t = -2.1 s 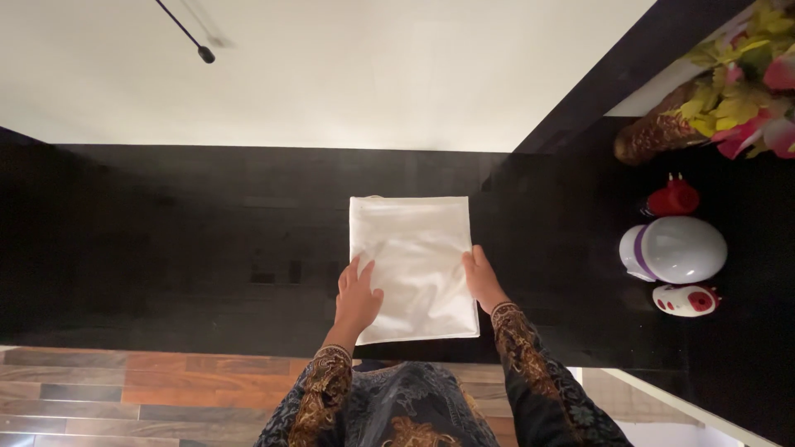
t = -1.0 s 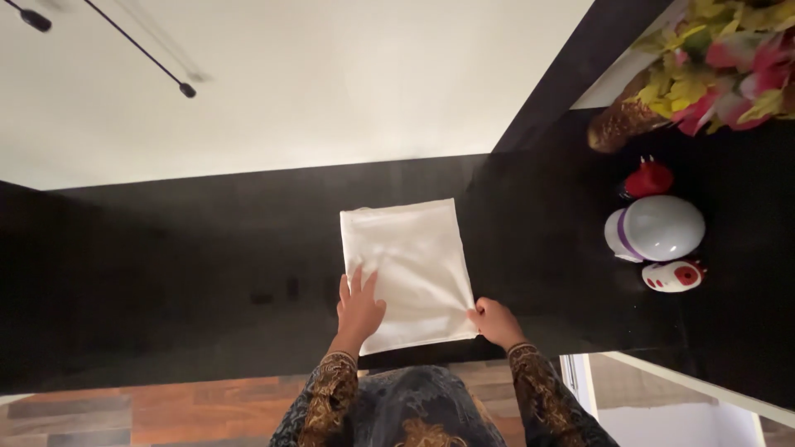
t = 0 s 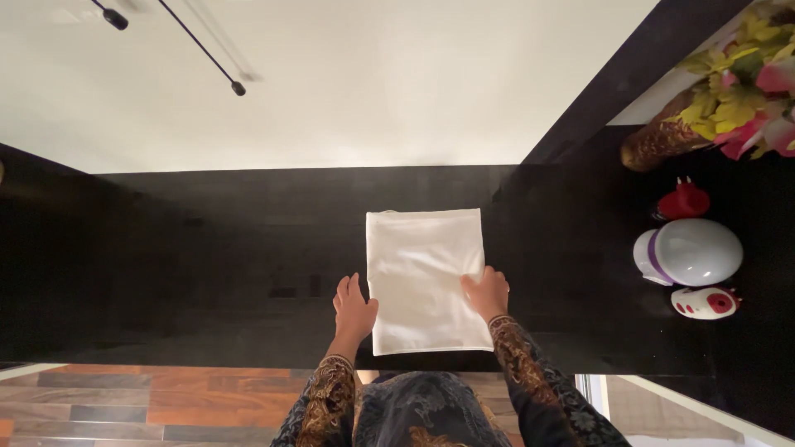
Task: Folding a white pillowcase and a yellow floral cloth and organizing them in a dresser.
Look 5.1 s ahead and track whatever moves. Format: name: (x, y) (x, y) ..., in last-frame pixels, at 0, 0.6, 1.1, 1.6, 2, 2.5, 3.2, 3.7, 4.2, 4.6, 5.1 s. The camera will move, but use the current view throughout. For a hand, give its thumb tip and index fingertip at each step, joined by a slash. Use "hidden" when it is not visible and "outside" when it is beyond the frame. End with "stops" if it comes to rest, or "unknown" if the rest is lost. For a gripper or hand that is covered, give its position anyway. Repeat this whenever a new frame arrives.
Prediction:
white pillowcase: (427, 281) (424, 277) (428, 275) (452, 277) (484, 307) (487, 333) outside outside outside outside outside
left hand: (372, 302)/(353, 274) (367, 297)/(355, 269) (369, 298)/(356, 272) (435, 270)/(439, 220) (475, 287)/(489, 258) (461, 289)/(473, 265) (559, 390)/(579, 388) outside outside outside outside
right hand: (461, 277)/(484, 274) (467, 273)/(465, 275) (471, 269)/(470, 271) (478, 251)/(481, 243) (491, 294)/(486, 272) (531, 352)/(546, 336) outside outside outside outside outside

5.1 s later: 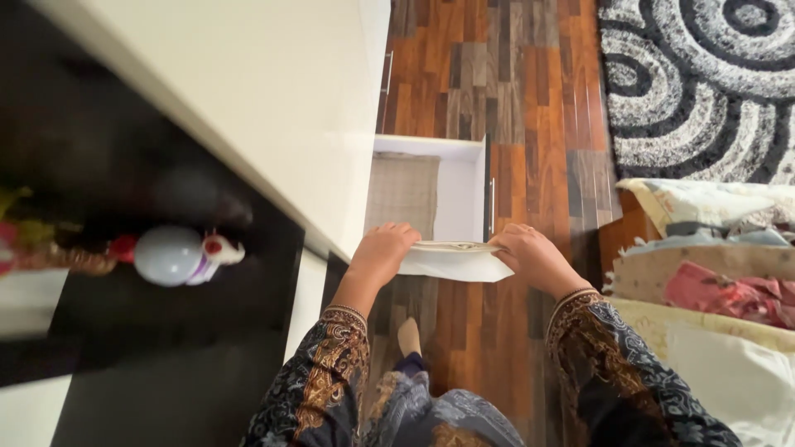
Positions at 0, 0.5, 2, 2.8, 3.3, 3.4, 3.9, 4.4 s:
white pillowcase: (453, 261) (453, 246) (425, 215) (410, 212) (405, 205) (407, 201) (410, 189) (396, 191)
left hand: (397, 249)/(415, 243) (408, 235)/(413, 234) (397, 245)/(393, 235) (376, 242)/(372, 256) (362, 236)/(363, 250) (366, 233)/(362, 242) (379, 213)/(368, 217) (362, 217)/(356, 221)
right hand: (496, 251)/(492, 246) (489, 241)/(485, 239) (457, 260)/(450, 243) (457, 247)/(466, 242) (444, 230)/(459, 233) (443, 227)/(452, 233) (446, 211)/(455, 207) (430, 217)/(437, 218)

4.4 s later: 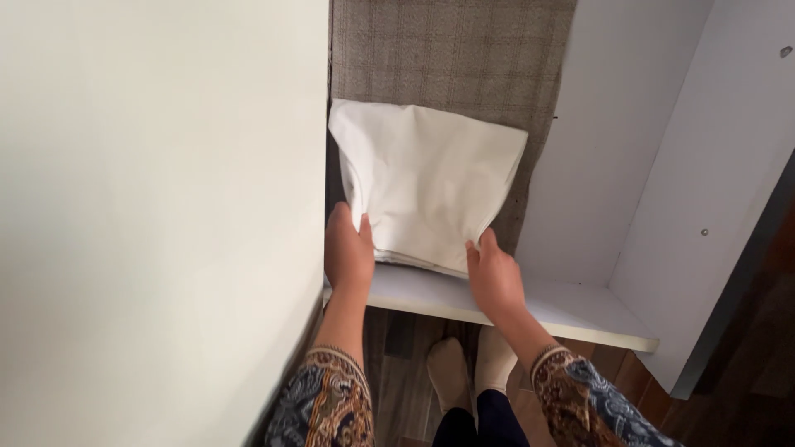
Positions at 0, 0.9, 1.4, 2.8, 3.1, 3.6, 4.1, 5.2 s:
white pillowcase: (426, 186) (416, 158) (417, 158) (440, 181) (459, 177) (423, 243) stops
left hand: (363, 215)/(351, 219) (363, 193)/(329, 191) (358, 184)/(344, 186) (420, 189)/(418, 155) (411, 176)/(404, 157) (408, 241)/(397, 230) (422, 271)/(425, 275) (653, 344)/(651, 352)
right hand: (469, 244)/(480, 249) (486, 211)/(494, 207) (480, 201)/(489, 196) (470, 215)/(449, 178) (521, 222)/(526, 182) (514, 307)/(515, 294) (531, 348)/(529, 344) outside

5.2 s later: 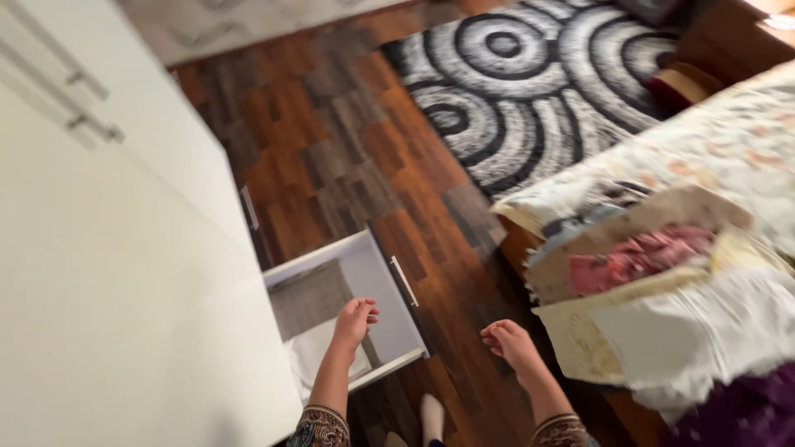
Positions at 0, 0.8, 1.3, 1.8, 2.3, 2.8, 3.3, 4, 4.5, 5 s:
crumpled white garment: (696, 329) (696, 329) (696, 329) (696, 329) (696, 329) (696, 329) (696, 329) outside outside outside
left hand: (369, 302)/(376, 304) (419, 300)/(429, 296) (485, 291)/(496, 291) (551, 276)/(561, 278) (569, 247)/(579, 252) (569, 218)/(575, 223) (657, 220)/(659, 223) (666, 245)/(664, 248) (662, 263)/(660, 267) (670, 257)/(671, 263)
right hand: (495, 327)/(489, 331) (604, 401)/(591, 399) outside outside outside/(684, 441) (698, 367)/(686, 362) (709, 297)/(704, 293) (734, 289)/(717, 268) (732, 299)/(717, 286) outside

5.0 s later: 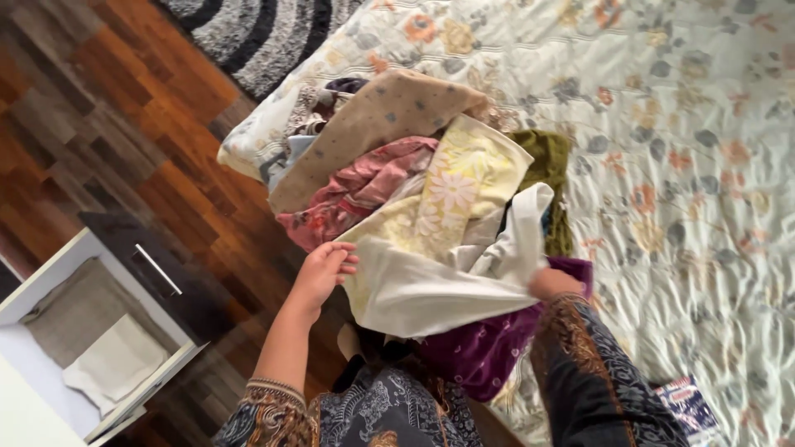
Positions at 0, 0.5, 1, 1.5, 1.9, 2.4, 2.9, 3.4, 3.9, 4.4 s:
yellow floral cloth: (435, 211) (435, 211) (419, 251) outside outside outside outside outside outside outside
crumpled white garment: (478, 288) (496, 307) (496, 307) (496, 307) (496, 307) (496, 307) (496, 307) (496, 307) hidden hidden
left hand: (343, 253)/(354, 251) (330, 269)/(341, 266) (317, 295)/(329, 291) (366, 262)/(363, 251) (309, 283)/(323, 286) (306, 296)/(298, 277) (261, 338)/(268, 320) outside outside outside
right hand: (534, 284)/(540, 285) (470, 250)/(472, 240) (428, 236)/(431, 223) (365, 325)/(359, 321) (406, 266)/(401, 264) (357, 240)/(348, 243) (282, 353)/(254, 338) outside outside outside

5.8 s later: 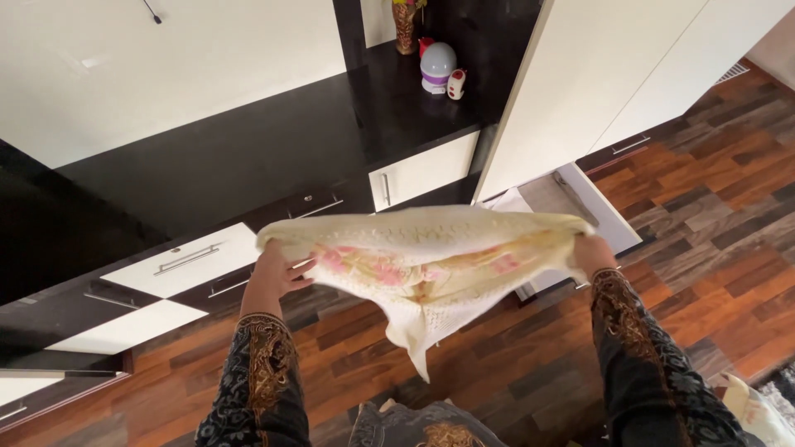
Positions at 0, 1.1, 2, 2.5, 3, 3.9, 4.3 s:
yellow floral cloth: (425, 271) (411, 272) (421, 253) (419, 165) (411, 300) (415, 191) (419, 281)
left hand: (276, 239)/(291, 245) (274, 207)/(288, 205) (287, 203)/(294, 200) (263, 158)/(239, 130) (300, 212)/(301, 206) (258, 141)/(242, 109) (269, 139)/(267, 129)
right hand: (575, 243)/(579, 240) (585, 192)/(580, 170) (569, 185)/(564, 168) (629, 155)/(653, 125) (563, 221)/(555, 208) (593, 159)/(601, 127) (590, 181)/(589, 183)

